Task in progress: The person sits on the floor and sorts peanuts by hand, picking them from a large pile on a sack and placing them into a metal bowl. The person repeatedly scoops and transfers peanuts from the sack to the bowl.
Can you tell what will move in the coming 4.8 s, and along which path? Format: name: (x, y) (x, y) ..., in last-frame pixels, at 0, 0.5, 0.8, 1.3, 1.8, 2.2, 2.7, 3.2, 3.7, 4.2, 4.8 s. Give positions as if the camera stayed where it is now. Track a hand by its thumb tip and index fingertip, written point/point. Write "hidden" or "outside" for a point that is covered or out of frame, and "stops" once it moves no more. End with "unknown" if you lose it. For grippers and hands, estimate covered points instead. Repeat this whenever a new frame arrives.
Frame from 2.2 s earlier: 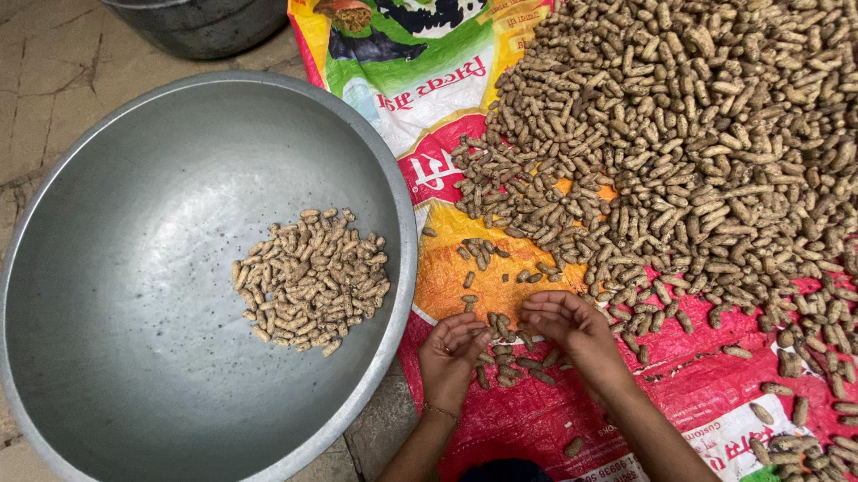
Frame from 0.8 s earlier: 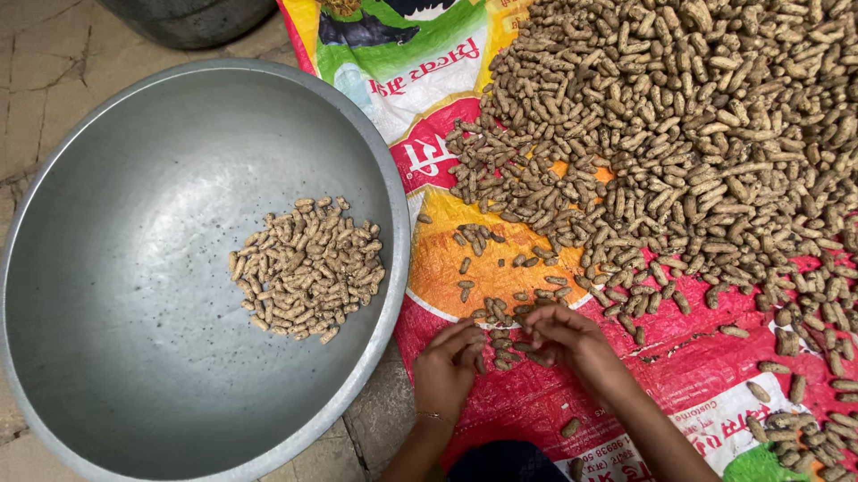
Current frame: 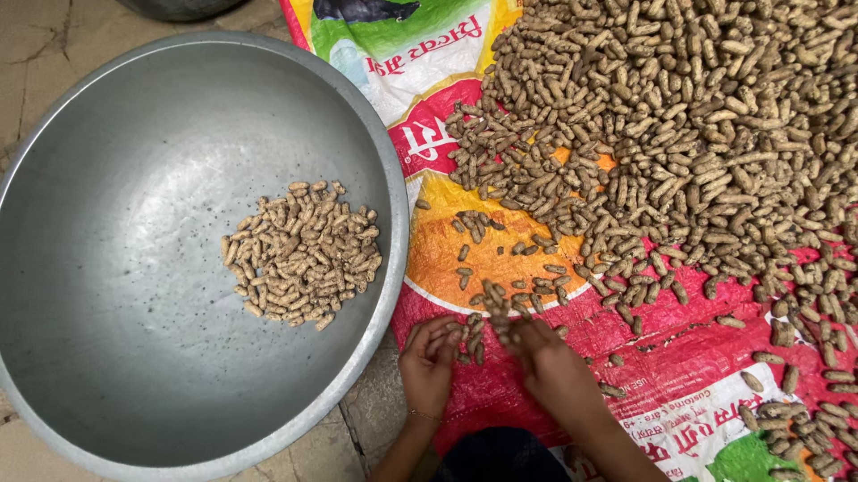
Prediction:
handful of peanuts: (472, 337) (472, 337) (472, 337) (472, 337) (472, 337) (539, 337) (533, 339) (526, 342) (529, 341) stops
left hand: (458, 336)/(455, 320) (457, 334)/(453, 320) (455, 332)/(453, 320) (443, 329)/(446, 320) (448, 331)/(450, 323) (434, 331)/(448, 325) (432, 330)/(444, 323) (430, 328)/(443, 321) (411, 324)/(424, 317) (417, 324)/(429, 319) (495, 349)/(504, 325)
right hand: (512, 345)/(510, 340) (537, 314)/(545, 305) (571, 302)/(559, 304) (484, 338)/(479, 324) (491, 323)/(492, 325) (529, 309)/(515, 311) (517, 349)/(493, 320) (520, 315)/(508, 333) (469, 372)/(460, 346) (519, 307)/(500, 319) (560, 297)/(511, 285)

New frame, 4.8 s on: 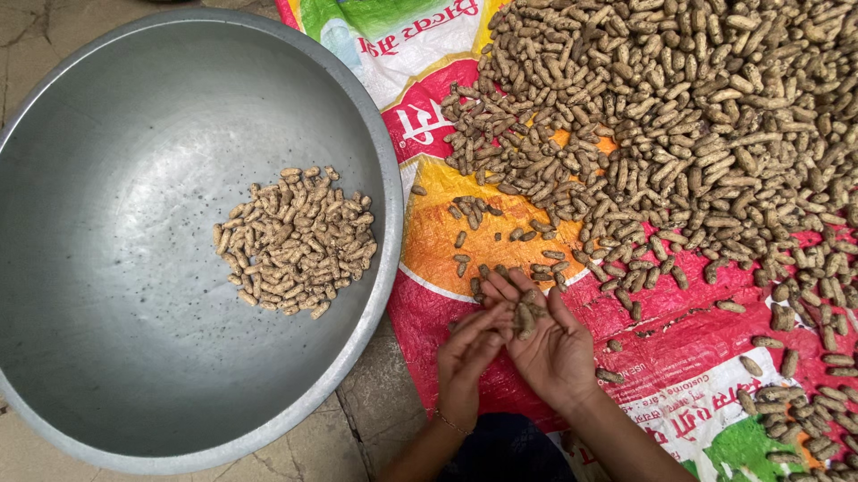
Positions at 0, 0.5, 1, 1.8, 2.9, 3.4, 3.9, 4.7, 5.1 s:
handful of peanuts: (526, 317) (464, 298) (304, 254) hidden hidden hidden hidden hidden hidden
cluster of small dark peanuts: hidden hidden hidden (508, 283) (508, 283) (508, 283) (508, 283) (493, 303) (499, 309)
left hand: (493, 335)/(502, 310) (438, 291)/(461, 263) (251, 284)/(297, 238) (484, 336)/(471, 295) (492, 353)/(490, 315) (511, 350)/(506, 323) (479, 333)/(481, 326) (479, 332)/(477, 323) (479, 331)/(479, 319)
right hand: (560, 282)/(509, 269) (568, 270)/(479, 241) (457, 244)/(352, 244) (565, 323)/(575, 292) (547, 337)/(540, 313) (532, 337)/(525, 336) (533, 335)/(527, 318) (510, 280)/(489, 254) (508, 297)/(501, 281)

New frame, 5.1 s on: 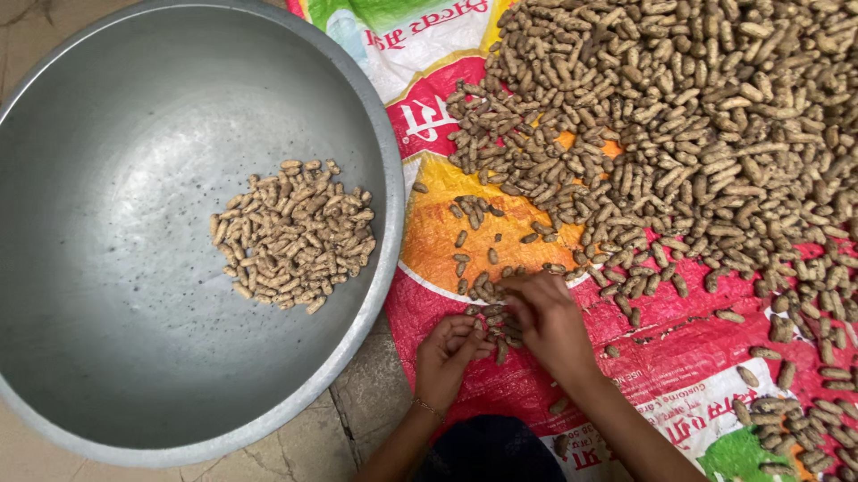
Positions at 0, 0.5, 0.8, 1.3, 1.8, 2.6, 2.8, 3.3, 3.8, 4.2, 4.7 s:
left hand: (477, 333)/(477, 321) (476, 333)/(477, 321) (477, 332)/(477, 320) (476, 333)/(480, 319) (478, 334)/(483, 319) (475, 332)/(480, 319) (481, 324)/(486, 314) (474, 306)/(477, 293) (478, 305)/(494, 301) (489, 282)/(475, 236) (480, 290)/(470, 253)
right hand: (508, 299)/(501, 283) (553, 280)/(547, 282) (574, 299)/(586, 294) (550, 305)/(545, 283) (549, 308)/(541, 285) (521, 313)/(514, 286) (458, 299)/(452, 270) (529, 280)/(524, 262) (523, 299)/(517, 284) (541, 304)/(537, 273) (488, 316)/(492, 270)

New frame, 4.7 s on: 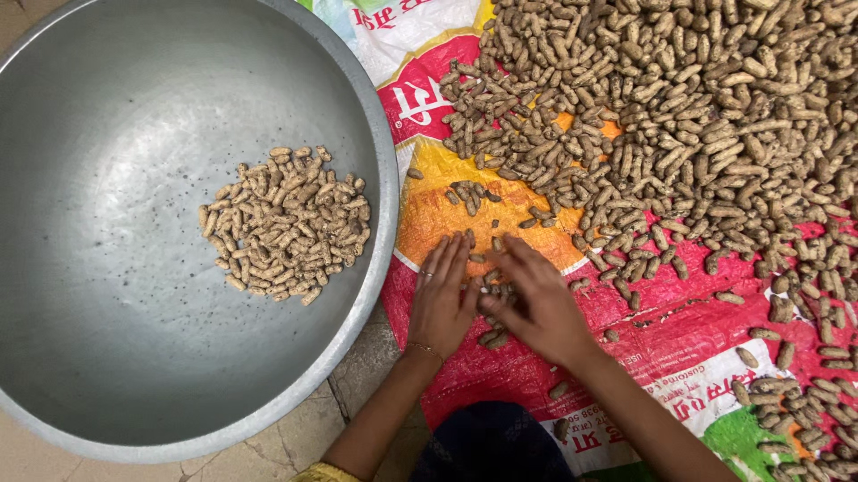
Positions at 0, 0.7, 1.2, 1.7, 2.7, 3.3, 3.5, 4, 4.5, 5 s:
cluster of small dark peanuts: (493, 300) (496, 314) (563, 334) (667, 346) stops
single peanut: hidden hidden hidden hidden hidden hidden hidden (626, 339) (400, 204) hidden
left hand: (477, 275)/(466, 238) (470, 253)/(459, 219) (559, 336)/(552, 294) (518, 317)/(510, 279) (541, 357)/(543, 347) (579, 382)/(588, 358) (574, 382)/(586, 358) (587, 372)/(589, 342) (400, 235)/(397, 205) (520, 307)/(527, 295)
right hand: (486, 302)/(489, 255) (471, 333)/(477, 263) (545, 358)/(551, 336) (520, 375)/(521, 333) (595, 453)/(583, 432) (669, 356)/(683, 335) (683, 348)/(702, 328) (640, 346)/(637, 330) (424, 258)/(413, 202) (532, 333)/(541, 294)

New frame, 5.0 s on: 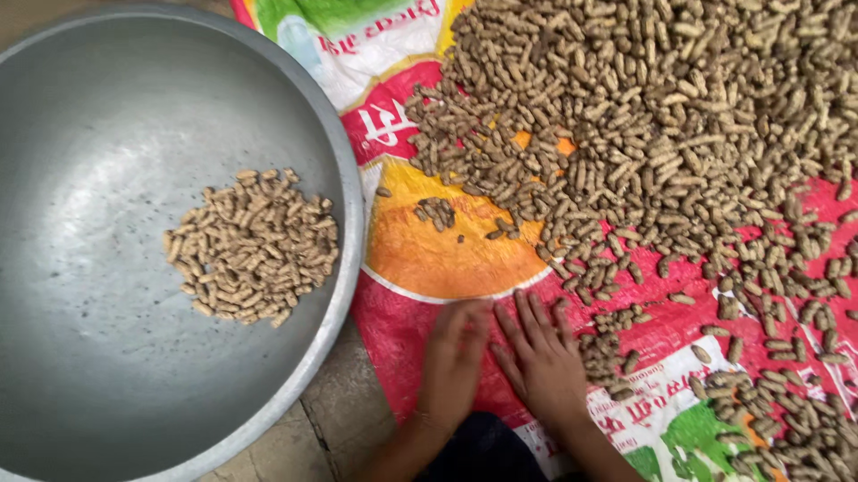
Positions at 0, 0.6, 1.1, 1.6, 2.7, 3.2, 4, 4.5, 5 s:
cluster of small dark peanuts: (606, 353) (606, 353) (606, 353) (642, 325) stops
bunch of loose peanuts: (590, 257) (605, 241) (515, 270) (472, 265) stops
fistful of peanuts: hidden hidden hidden hidden hidden hidden hidden (543, 272) (532, 310)
left hand: (481, 321)/(488, 309) (520, 388)/(525, 386) (500, 379)/(508, 364) (493, 373)/(501, 352) (473, 293)/(475, 278) (475, 283)/(480, 283) (480, 302)/(484, 284) (490, 301)/(489, 290) (493, 320)/(495, 309)
right hand: (495, 345)/(502, 306) (577, 234)/(616, 205) (484, 336)/(493, 296) (605, 354)/(602, 333) (536, 288)/(536, 278) (507, 287)/(500, 270) (521, 267)/(518, 262) (553, 244)/(530, 261) (513, 312)/(510, 300)

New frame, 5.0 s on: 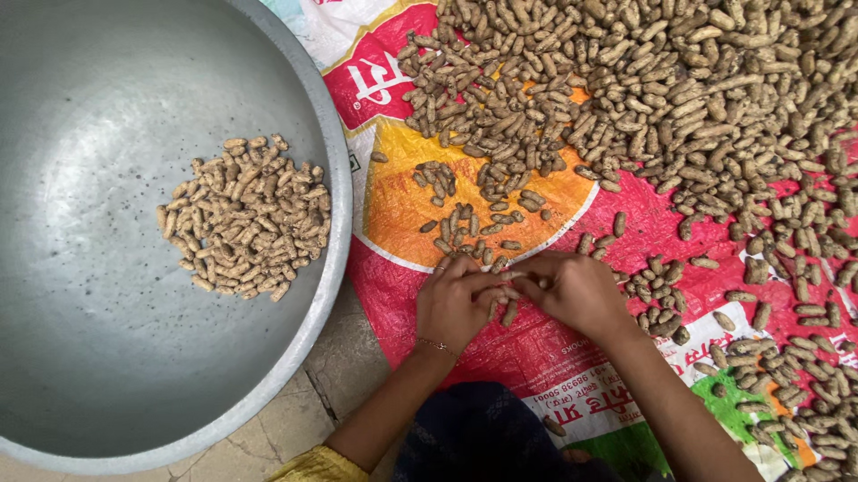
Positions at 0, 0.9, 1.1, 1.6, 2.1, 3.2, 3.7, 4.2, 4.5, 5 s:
fistful of peanuts: (539, 280) (565, 294) (551, 288) (518, 301) (594, 275) (516, 276) (525, 261) (525, 253) (508, 229) (503, 243)
left hand: (497, 292)/(499, 279) (468, 281)/(473, 288) (472, 291)/(483, 282) (479, 296)/(474, 283) (489, 299)/(489, 292) (477, 302)/(480, 287) (502, 300)/(499, 293) (452, 265)/(452, 250) (436, 249)/(439, 233) (441, 241)/(451, 245)
right hand: (519, 283)/(516, 270) (553, 263)/(548, 287) (560, 267)/(529, 283) (499, 302)/(502, 282) (610, 240)/(584, 266) (508, 278)/(503, 256) (516, 229)/(509, 231) (517, 227)/(504, 235) (492, 215)/(488, 207) (486, 210)/(481, 212)

